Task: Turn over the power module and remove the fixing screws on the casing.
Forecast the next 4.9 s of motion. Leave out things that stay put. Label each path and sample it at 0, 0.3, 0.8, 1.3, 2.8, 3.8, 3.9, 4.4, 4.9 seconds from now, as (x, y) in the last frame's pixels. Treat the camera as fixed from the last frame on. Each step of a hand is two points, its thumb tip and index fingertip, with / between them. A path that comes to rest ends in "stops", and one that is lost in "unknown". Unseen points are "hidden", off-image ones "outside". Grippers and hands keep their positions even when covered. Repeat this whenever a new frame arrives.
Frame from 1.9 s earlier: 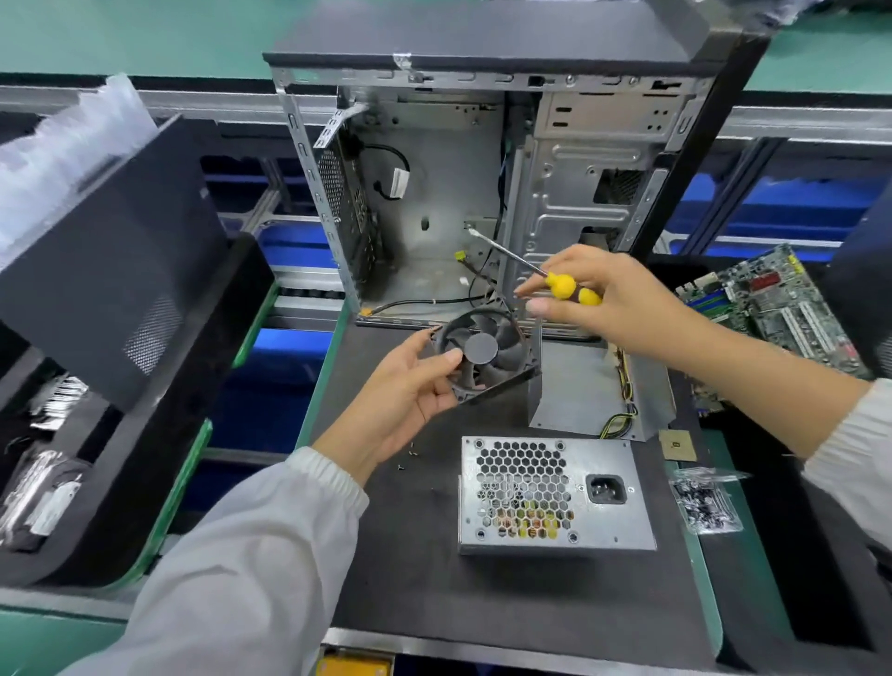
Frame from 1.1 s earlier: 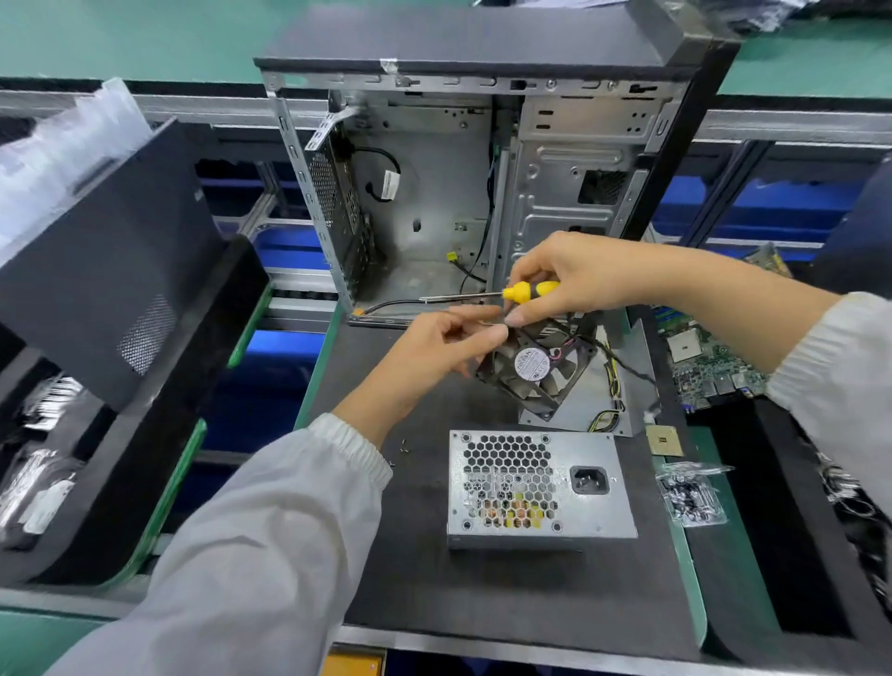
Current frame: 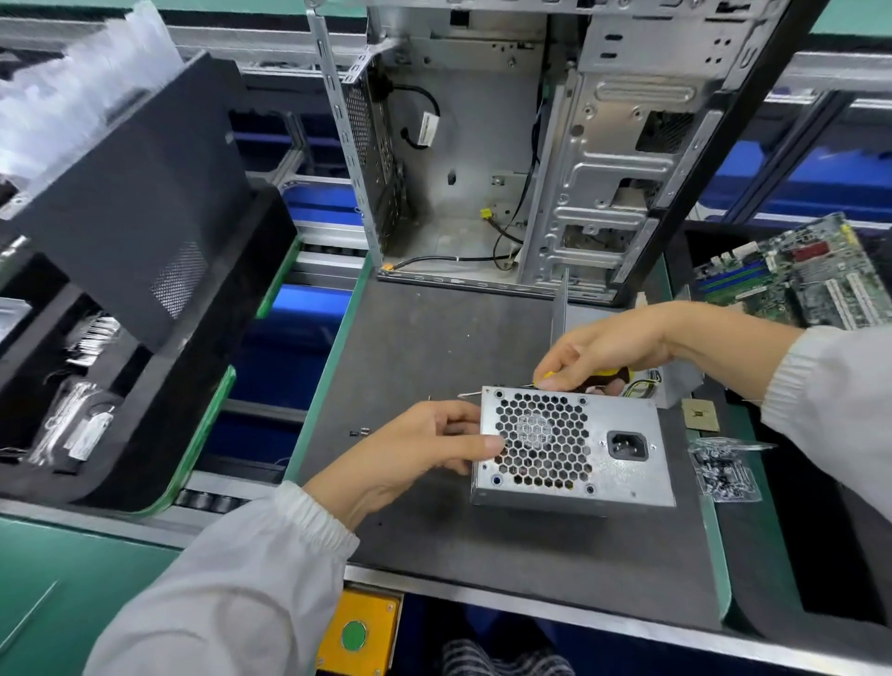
yellow-handled screwdriver: (551, 382) (547, 380) (538, 378) (529, 381) (533, 379) (534, 381) (534, 383) (536, 388) (406, 351)
left hand: (497, 445)/(503, 424) (499, 439)/(514, 421) (501, 441)/(512, 398) (501, 442)/(515, 401) (488, 430)/(500, 435) (495, 437)/(508, 453) (497, 438)/(507, 454) (494, 437)/(507, 463) (496, 437)/(495, 471)
right hand: (539, 393)/(549, 413) (531, 379)/(547, 406) (536, 404)/(549, 399) (527, 401)/(528, 412) (530, 415)/(538, 414) (533, 417)/(540, 418) (531, 416)/(540, 419) (531, 408)/(537, 425) (403, 387)/(410, 387)

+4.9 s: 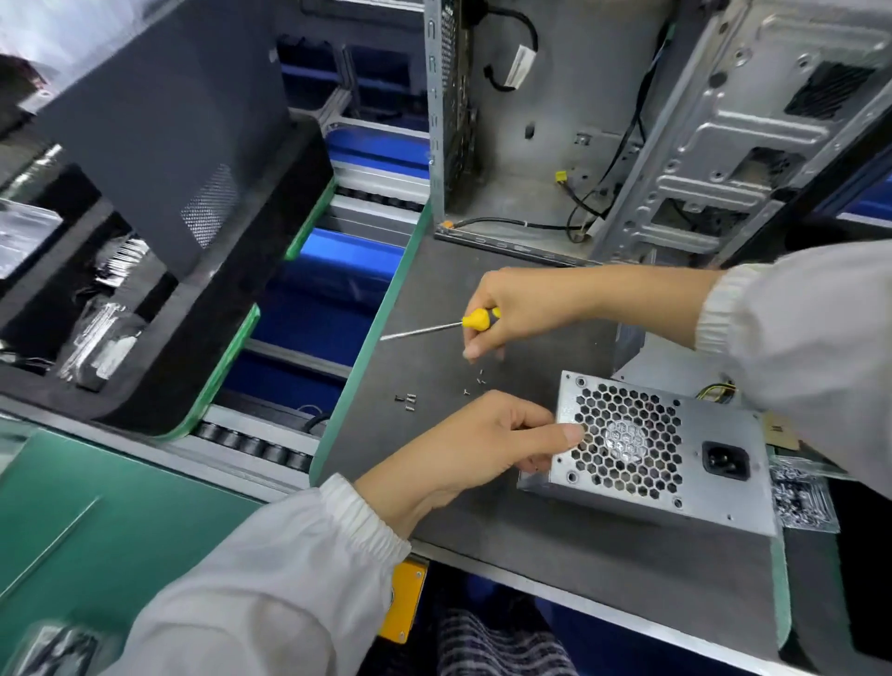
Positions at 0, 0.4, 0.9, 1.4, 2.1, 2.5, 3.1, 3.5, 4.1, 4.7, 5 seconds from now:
yellow-handled screwdriver: (474, 321) (398, 367) (442, 299) (625, 504) (599, 528) (609, 527) (662, 433) (684, 437) (679, 437) (697, 446) (705, 444)
silver power supply unit: (659, 453) (659, 453) (665, 452) (666, 445) (665, 446) (668, 447) (659, 469) (665, 480) (659, 475) stops
small metal screw: hidden (410, 399) (450, 338) hidden hidden (569, 472) (571, 471) (573, 473) stops
left hand: (573, 430)/(562, 464) (578, 430)/(563, 458) (583, 430)/(566, 467) (587, 436)/(579, 477) (585, 429)/(583, 458) (586, 430)/(578, 464) (587, 433)/(583, 453) (589, 435)/(580, 483) (588, 432)/(586, 463) (585, 429)/(583, 456) (585, 428)/(574, 449)
right hand: (466, 359)/(472, 360) (404, 395)/(403, 384) (445, 335)/(448, 334) (598, 494)/(592, 488) (598, 490)/(588, 486) (604, 515)/(583, 485) (652, 459)/(667, 420) (670, 447)/(669, 415) (661, 452)/(655, 419) (676, 463)/(672, 422) (680, 458)/(651, 412)

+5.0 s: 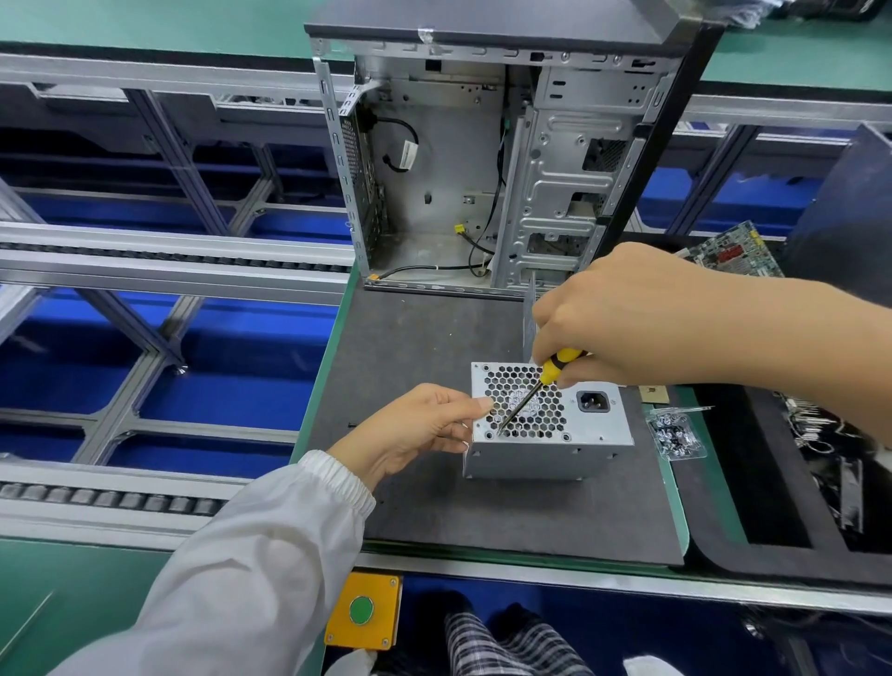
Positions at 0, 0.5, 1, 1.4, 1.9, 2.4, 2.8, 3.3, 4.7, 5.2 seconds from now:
yellow-handled screwdriver: (549, 374) (540, 375) (539, 376) (536, 382) (532, 438) (558, 405) (551, 401) (546, 400) (510, 384) (521, 386)
right hand: (534, 385)/(517, 364) (527, 384)/(516, 364) (526, 387)/(517, 367) (520, 393)/(516, 370) (522, 442)/(511, 424) (546, 409)/(567, 389) (542, 404)/(573, 387) (541, 397)/(567, 386) (512, 374)/(509, 334) (531, 370)/(507, 346)

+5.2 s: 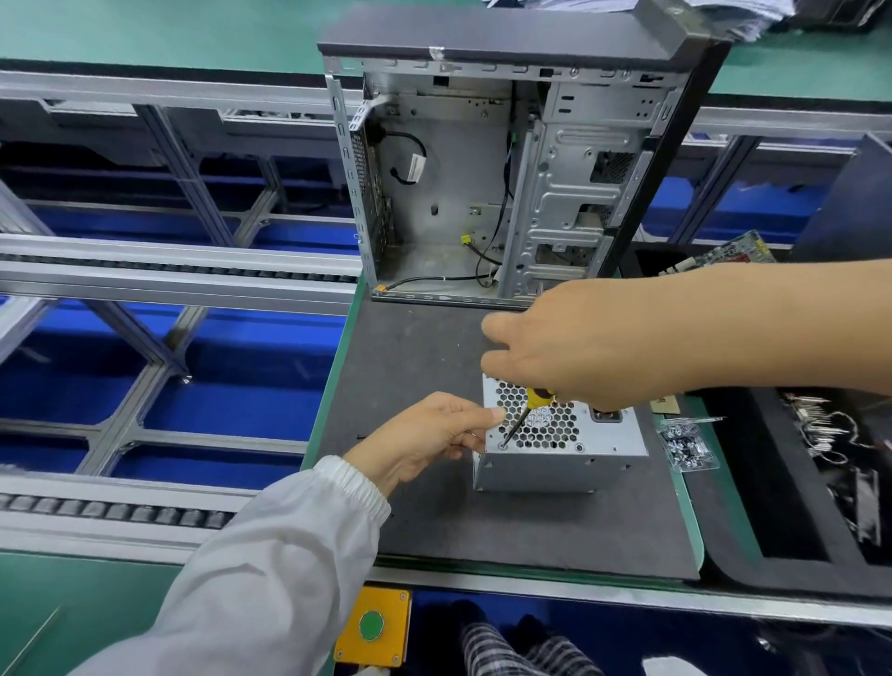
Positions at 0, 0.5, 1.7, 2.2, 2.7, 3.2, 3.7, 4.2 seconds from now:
yellow-handled screwdriver: (535, 399) (524, 399) (536, 400) (540, 411) (530, 398) (492, 326) (489, 345) (495, 340)
left hand: (508, 414)/(490, 442) (504, 416)/(489, 443) (505, 412)/(505, 436) (507, 412)/(504, 435) (505, 414)/(497, 447) (475, 397)/(488, 424) (368, 425)/(368, 425) (370, 438)/(361, 437)
right hand: (545, 382)/(521, 359) (497, 376)/(518, 356) (528, 423)/(553, 384) (525, 387)/(555, 384) (510, 385)/(537, 371) (484, 326)/(515, 335) (487, 344)/(503, 357) (493, 340)/(513, 354)

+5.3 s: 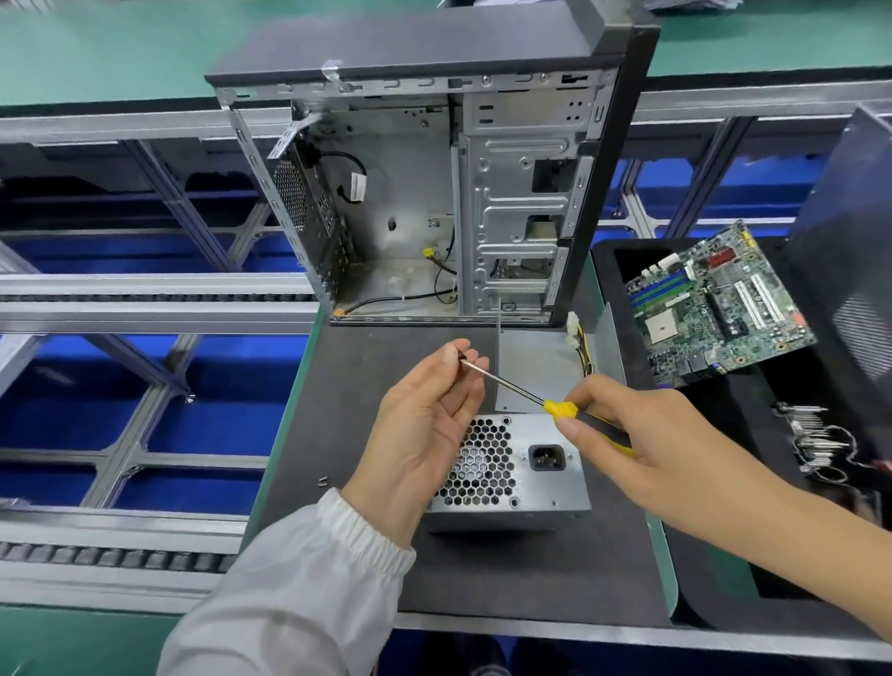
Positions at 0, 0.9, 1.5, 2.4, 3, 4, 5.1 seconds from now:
yellow-handled screwdriver: (559, 408) (559, 409) (638, 452) (615, 470) (607, 472) (548, 450) (529, 465)
silver power supply unit: (505, 471) (505, 471) (498, 473) (498, 475) (498, 474) (495, 478) (489, 484)
small metal screw: (459, 357) (452, 362) (529, 494) (511, 528) (508, 527) (492, 531) (454, 550)
left hand: (460, 354)/(475, 345) (401, 351)/(423, 335) (451, 419)/(473, 441) stops
right hand: (558, 424)/(566, 431) (553, 435)/(560, 422) (648, 476)/(643, 459) (621, 491)/(631, 473) (612, 494)/(617, 477) (537, 448)/(549, 440) (517, 476)/(513, 417)

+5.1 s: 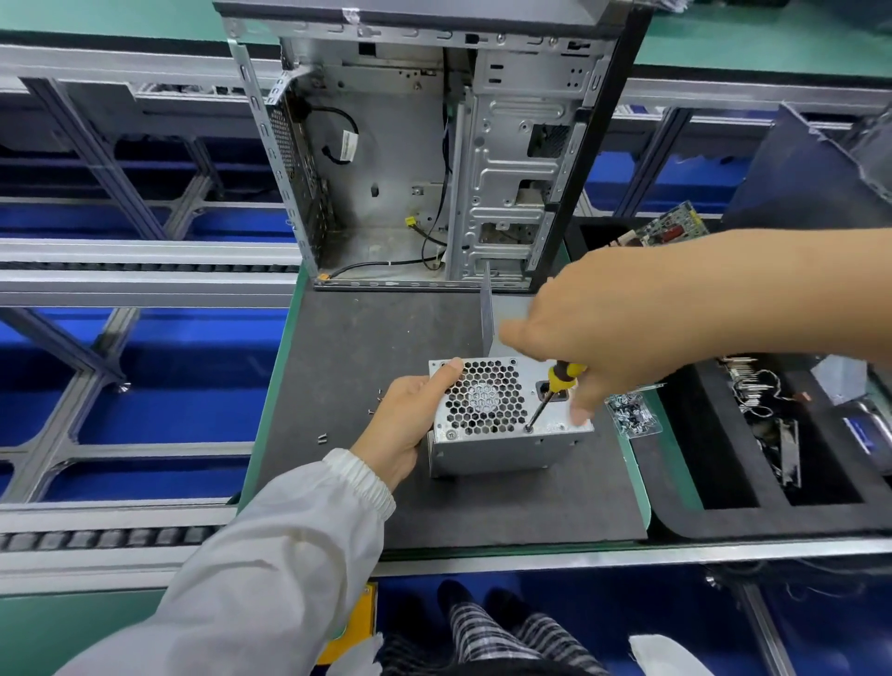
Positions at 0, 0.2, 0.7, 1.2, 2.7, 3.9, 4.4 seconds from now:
yellow-handled screwdriver: (559, 379) (550, 368) (556, 377) (553, 388) (555, 390) (539, 397) (491, 298)
small metal screw: (528, 428) (528, 428) (528, 427) (528, 425) (527, 426) (520, 424) (515, 416)
small metal screw: (322, 438) (322, 438) (322, 438) (322, 438) (323, 433) (427, 364) (416, 335)
left hand: (462, 361)/(477, 388) (463, 361)/(480, 387) (463, 362)/(481, 388) (463, 361)/(479, 388) (332, 435)/(316, 440) (421, 365)/(436, 357) (410, 341)/(422, 333)
right hand: (547, 392)/(545, 338) (551, 339)/(572, 326) (574, 337)/(596, 335) (599, 321)/(600, 336) (588, 340)/(599, 347) (601, 338)/(578, 364) (482, 301)/(499, 281)

